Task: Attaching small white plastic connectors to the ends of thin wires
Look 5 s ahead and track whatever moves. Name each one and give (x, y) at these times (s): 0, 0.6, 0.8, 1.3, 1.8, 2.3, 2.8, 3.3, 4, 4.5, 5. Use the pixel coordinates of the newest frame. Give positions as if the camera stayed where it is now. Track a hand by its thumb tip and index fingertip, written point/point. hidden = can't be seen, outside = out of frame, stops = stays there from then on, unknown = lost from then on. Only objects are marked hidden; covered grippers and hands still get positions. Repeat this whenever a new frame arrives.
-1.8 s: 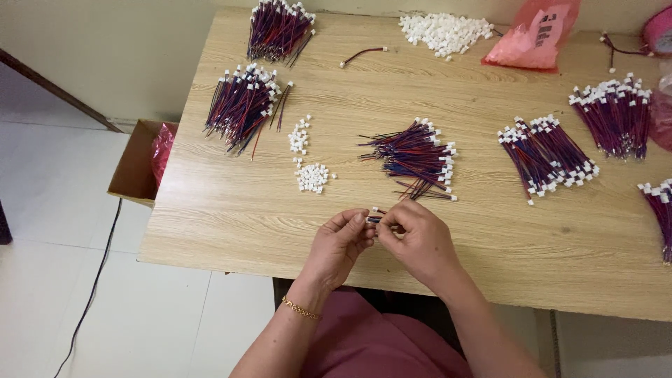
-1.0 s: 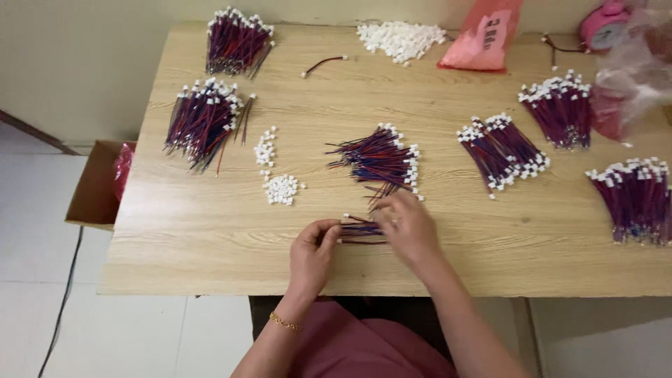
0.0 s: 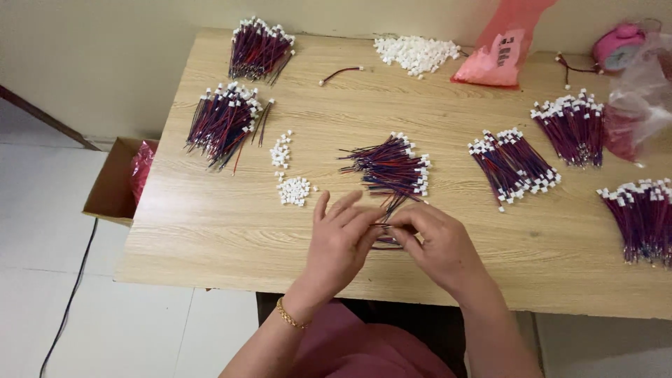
thin red and blue wire pair: (382, 224) (351, 228) (357, 229) (360, 227) (362, 225) (372, 223) (374, 223) (369, 225) stops
left hand: (383, 229)/(384, 213) (348, 229)/(353, 231) (360, 232)/(362, 235) (349, 230)/(353, 232) (348, 229)/(350, 229) (327, 203)/(324, 192) (317, 188)/(316, 191) (337, 215)/(346, 211) (343, 218)/(350, 215) stops
right hand: (392, 228)/(386, 222) (400, 212)/(397, 205) (363, 232)/(361, 229) (368, 233)/(368, 233) (364, 230)/(361, 223) (366, 227)/(365, 228) (366, 227)/(364, 227) (363, 230)/(364, 232) stops

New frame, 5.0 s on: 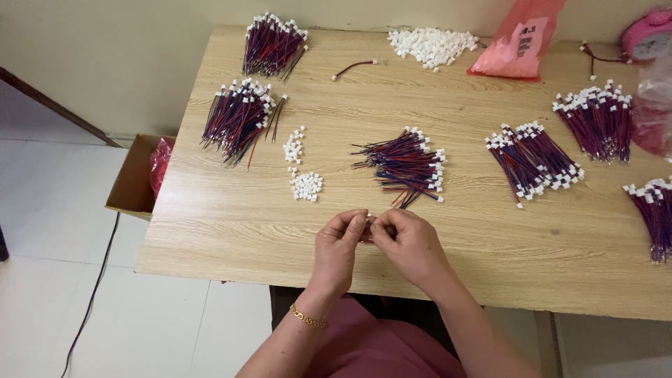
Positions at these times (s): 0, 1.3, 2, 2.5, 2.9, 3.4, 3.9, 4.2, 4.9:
thin red and blue wire pair: hidden hidden hidden hidden (413, 189) (396, 206) (386, 223) (381, 226) (362, 227)
left hand: (361, 216)/(367, 211) (350, 214)/(349, 208) (353, 215)/(352, 211) (359, 221)/(357, 214) (357, 222)/(357, 215) (397, 223)/(390, 194) (381, 230)/(381, 224) (387, 231)/(391, 231) (367, 229)/(369, 232)
right hand: (374, 229)/(377, 233) (366, 231)/(370, 231) (373, 225)/(378, 229) (372, 227)/(375, 226) (431, 204)/(440, 199) (419, 216)/(418, 209) (407, 227)/(406, 217) (394, 234)/(390, 223) (403, 223)/(403, 212)

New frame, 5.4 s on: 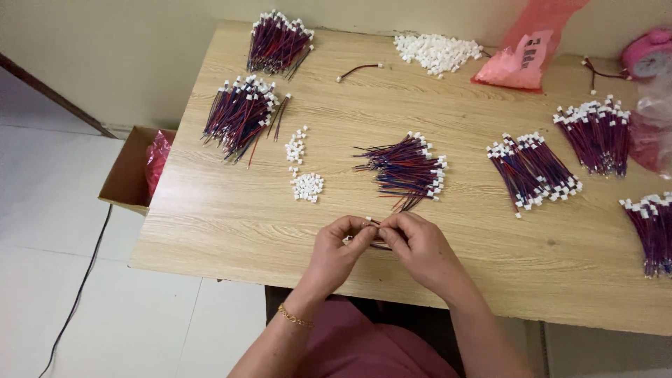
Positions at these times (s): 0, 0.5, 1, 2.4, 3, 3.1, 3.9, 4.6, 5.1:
left hand: (376, 231)/(376, 228) (371, 223)/(373, 224) (364, 222)/(368, 224) (334, 208)/(341, 199) (352, 221)/(357, 212) (352, 221)/(356, 213) (357, 224)/(362, 217) (364, 227)/(368, 220) (362, 230)/(367, 222)

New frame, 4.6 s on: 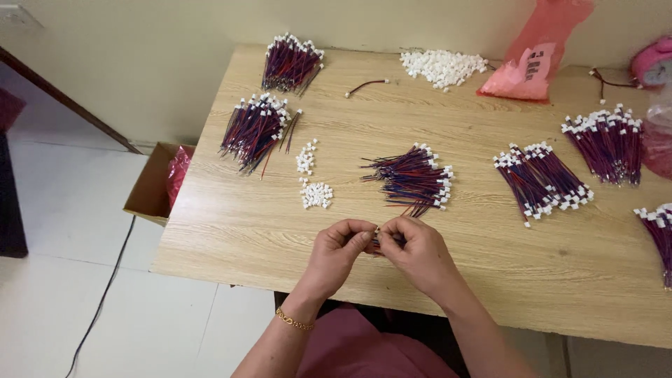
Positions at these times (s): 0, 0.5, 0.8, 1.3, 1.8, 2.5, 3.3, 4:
thin red and blue wire pair: (388, 235) (388, 238) (382, 237) (373, 237) (366, 243) (372, 234) (411, 232) (423, 247)
small white plastic connector: (373, 234) (372, 234) (364, 232) (355, 234) (351, 236) (357, 230) (384, 228) (395, 240)
left hand: (371, 234)/(375, 228) (369, 238)/(374, 230) (361, 231)/(366, 224) (352, 235)/(357, 226) (345, 238)/(352, 230) (330, 239)/(329, 218) (209, 195)/(185, 183) (209, 197)/(190, 184)
right hand: (379, 239)/(384, 241) (382, 241)/(381, 243) (379, 248)/(377, 245) (370, 242)/(373, 246) (359, 248)/(362, 255) (366, 241)/(367, 238) (380, 246)/(385, 233) (394, 260)/(402, 244)

